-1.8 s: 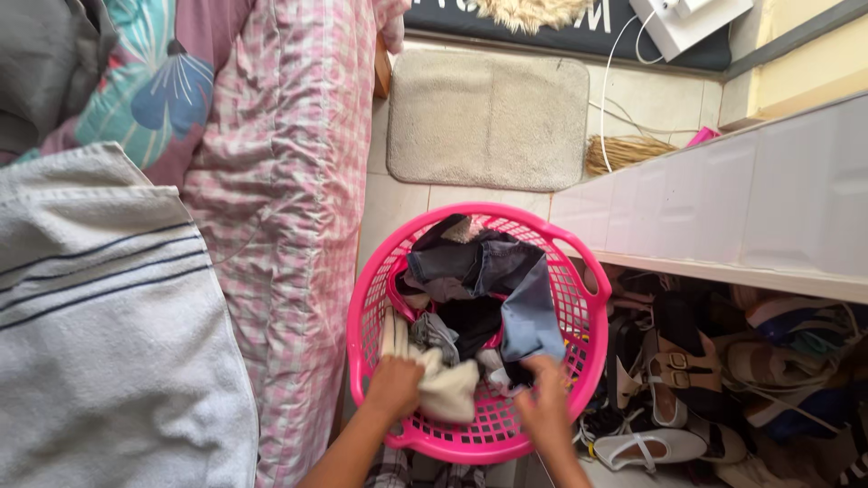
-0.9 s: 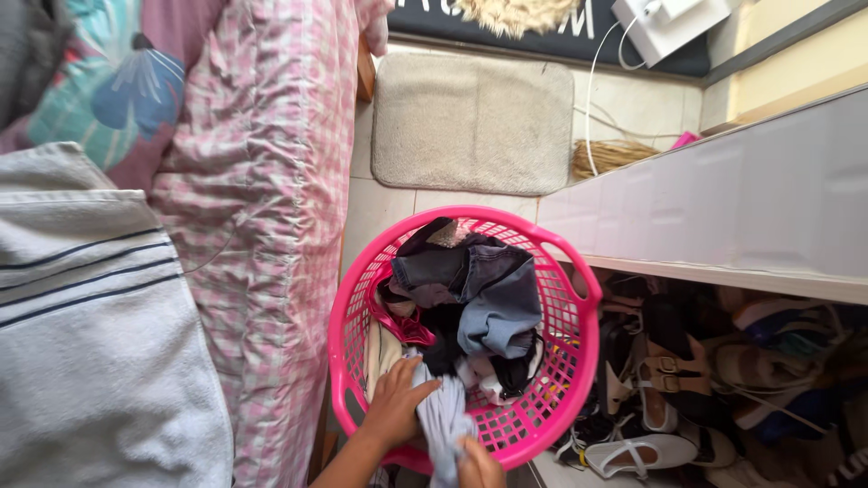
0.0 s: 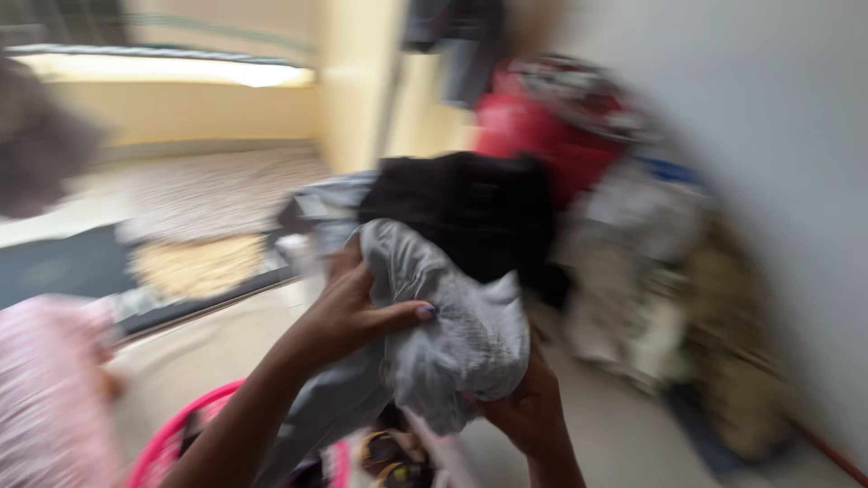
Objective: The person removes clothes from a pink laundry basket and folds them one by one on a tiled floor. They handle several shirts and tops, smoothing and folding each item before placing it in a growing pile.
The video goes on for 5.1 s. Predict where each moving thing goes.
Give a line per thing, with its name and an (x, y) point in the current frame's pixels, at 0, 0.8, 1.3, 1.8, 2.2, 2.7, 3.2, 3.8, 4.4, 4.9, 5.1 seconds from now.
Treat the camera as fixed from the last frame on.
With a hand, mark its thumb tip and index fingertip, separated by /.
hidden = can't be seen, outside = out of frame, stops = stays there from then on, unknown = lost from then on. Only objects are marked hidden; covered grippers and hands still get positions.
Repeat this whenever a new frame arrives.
light grey garment: (434, 332) (697, 142) hidden hidden hidden (692, 175) stops
small black garment: (319, 483) (319, 483) (319, 483) (284, 471) outside (310, 388) (528, 134) (508, 148) (516, 160) (491, 179) (482, 191)
bundle of black and grey clothes: (461, 217) (461, 217) (461, 217) (461, 217) (461, 217) (461, 217) (461, 217) (461, 217) (461, 217) (441, 250) (432, 256)
left hand: (424, 312)/(422, 277) (409, 301)/(405, 300) (282, 435)/(278, 429) (280, 483)/outside (207, 455)/(227, 452) (289, 374)/(301, 355) (501, 182)/(497, 161) (486, 168)/(487, 160) (535, 257)/(494, 197) (410, 190)/(375, 174) (407, 196)/(388, 166)
right hand: (465, 394)/(478, 340) (749, 144)/(779, 115) (337, 446)/(339, 434) (290, 484)/(293, 482) outside/(287, 477) (362, 379)/(349, 377) (595, 285)/(586, 274) (711, 460)/(729, 448) (646, 476)/(672, 444) (509, 264)/(552, 225) (449, 244)/(511, 212)

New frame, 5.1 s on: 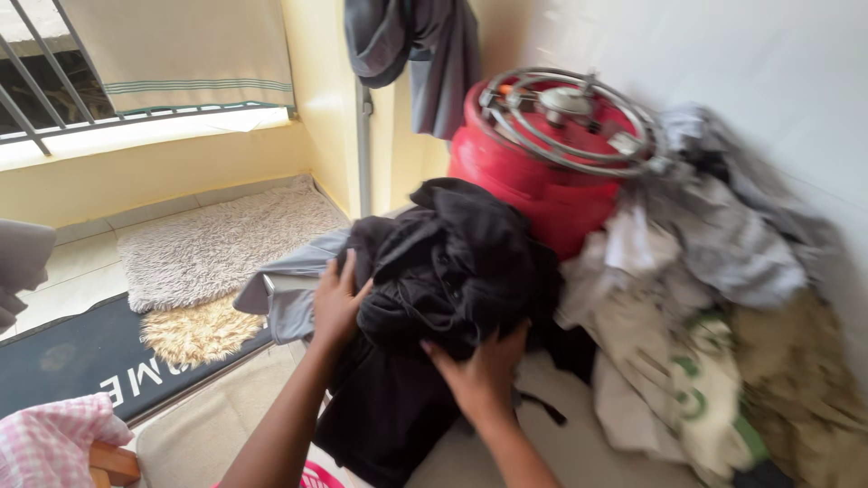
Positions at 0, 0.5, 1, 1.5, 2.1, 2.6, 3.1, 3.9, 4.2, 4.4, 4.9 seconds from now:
small black garment: (461, 258) (427, 249) (415, 248) (395, 232) stops
bundle of black and grey clothes: (414, 339) (388, 297) (374, 300) (574, 380) stops
green and cream floral vest: (708, 396) (708, 396) (708, 396) (697, 347) outside outside outside outside outside outside outside
left hand: (372, 279)/(348, 246) (358, 242)/(355, 222) (441, 260)/(435, 214) (624, 353)/(602, 347) outside/(840, 463) outside outside outside outside outside outside
right hand: (421, 349)/(493, 296) (374, 322)/(441, 294) (426, 360)/(445, 319) (710, 395)/(722, 392) outside outside outside outside outside outside outside

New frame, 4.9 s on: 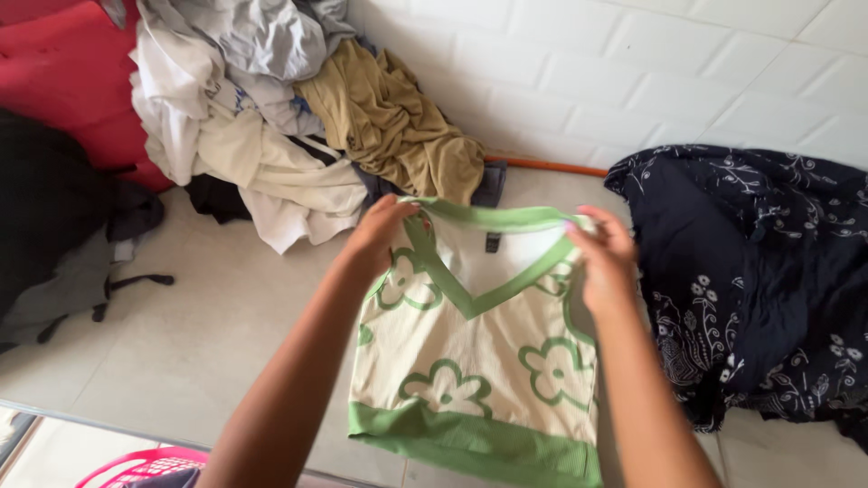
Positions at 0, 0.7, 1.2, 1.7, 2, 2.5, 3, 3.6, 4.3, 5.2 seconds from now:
green and cream floral vest: (475, 339) (505, 305) (473, 336) (476, 336) (469, 347) (459, 389) (454, 382) (467, 357) (482, 348) (488, 374)
left hand: (418, 201)/(417, 205) (391, 128)/(381, 61) (425, 416)/(430, 333) (363, 387)/(378, 371) (340, 411)/(355, 392) outside/(364, 466) (406, 394)/(403, 335) (408, 238)/(384, 222) (428, 245)/(415, 225) (425, 300)/(410, 269)
right hand: (568, 232)/(580, 214) (790, 204)/(814, 176) (518, 403)/(523, 344) (574, 420)/(571, 406) (586, 456)/(572, 445) outside/(574, 484) (541, 410)/(540, 367) (515, 253)/(537, 230) (546, 242)/(549, 231) (533, 327)/(549, 288)

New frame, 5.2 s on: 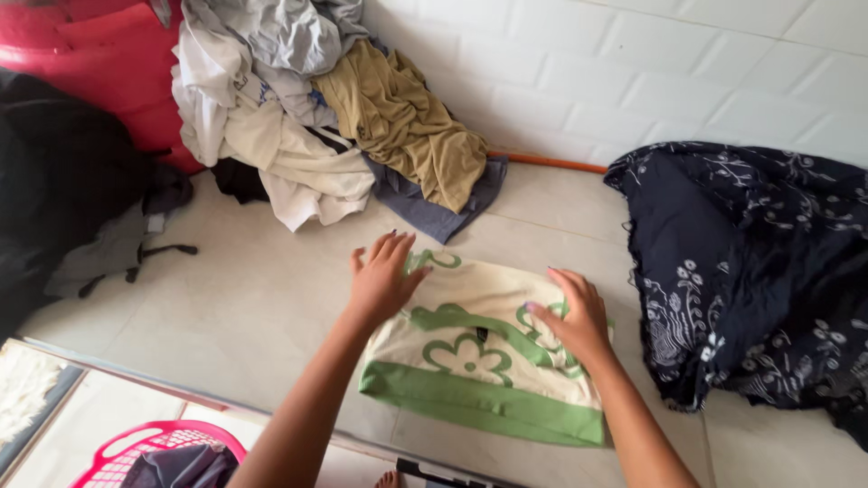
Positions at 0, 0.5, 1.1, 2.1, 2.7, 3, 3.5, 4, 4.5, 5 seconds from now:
green and cream floral vest: (481, 350) (481, 365) (470, 375) (476, 320) (469, 317) (459, 303) (458, 301) (573, 252) (607, 275) (607, 275)
tan T-shirt with black logo: (404, 122) (404, 122) (404, 122) (404, 122) (404, 122) (404, 122) (404, 122) (404, 122) (404, 122) (454, 166)
left hand: (425, 273)/(413, 242) (404, 296)/(407, 289) (449, 344)/(438, 300) (440, 352)/(428, 305) (436, 308)/(422, 316) (428, 322)/(412, 303) (444, 289)/(434, 293) (523, 228)/(541, 248) (426, 174)/(398, 136) (512, 291)/(519, 258)
right hand: (530, 308)/(551, 272) (566, 345)/(570, 338) (482, 364)/(497, 312) (461, 356)/(470, 308) (482, 321)/(491, 299) (456, 350)/(442, 316) (471, 275)/(459, 277) (557, 284)/(572, 253) (492, 286)/(507, 252) (510, 261)/(514, 245)

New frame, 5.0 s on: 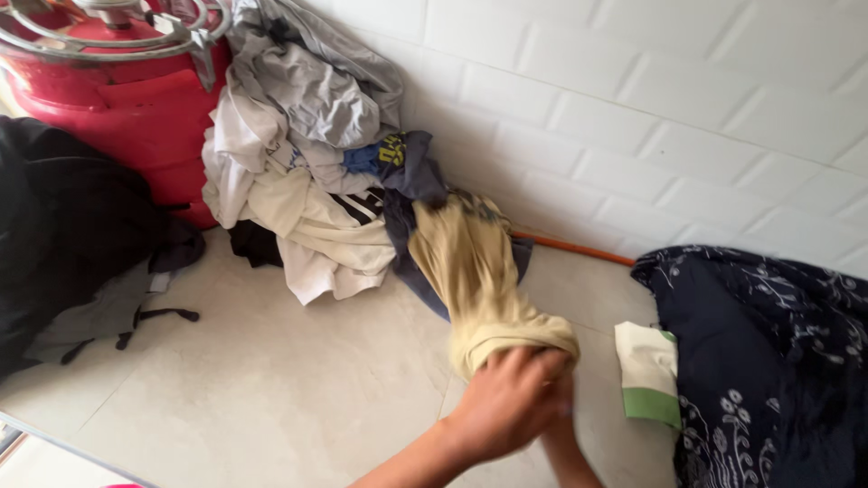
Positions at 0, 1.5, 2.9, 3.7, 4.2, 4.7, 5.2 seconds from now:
tan T-shirt with black logo: (486, 291) outside (448, 433) (358, 425) (353, 433) (308, 451) outside
left hand: (536, 393)/(545, 358) (61, 334)/(114, 288) (337, 400)/(332, 395) (346, 473)/(355, 453) (285, 414)/(282, 420) (150, 437)/(132, 403) outside/(201, 461)
right hand: (532, 353)/(537, 332) (804, 415)/(803, 397) (495, 487)/(492, 477) (387, 400)/(384, 397) (402, 377)/(409, 375) (405, 485)/(402, 458) outside

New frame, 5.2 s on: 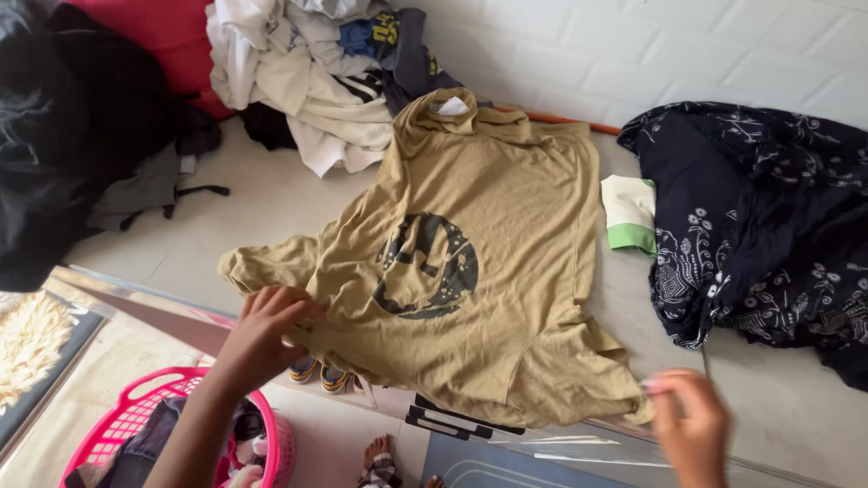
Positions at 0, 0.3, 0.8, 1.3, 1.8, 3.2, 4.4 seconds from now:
tan T-shirt with black logo: (468, 271) (481, 275) (504, 262) (514, 260) (529, 246) (513, 234) (526, 160)
left hand: (311, 351)/(321, 322) (336, 366)/(345, 344) (430, 254)/(434, 220) (468, 219)/(471, 181) (437, 192)/(437, 181) (434, 88)/(429, 59) outside
right hand: (654, 384)/(649, 379) (588, 405)/(591, 397) (576, 287)/(587, 265) (597, 217)/(593, 205) (622, 188)/(624, 184) (666, 136)/(683, 119) (793, 22)/(790, 49)

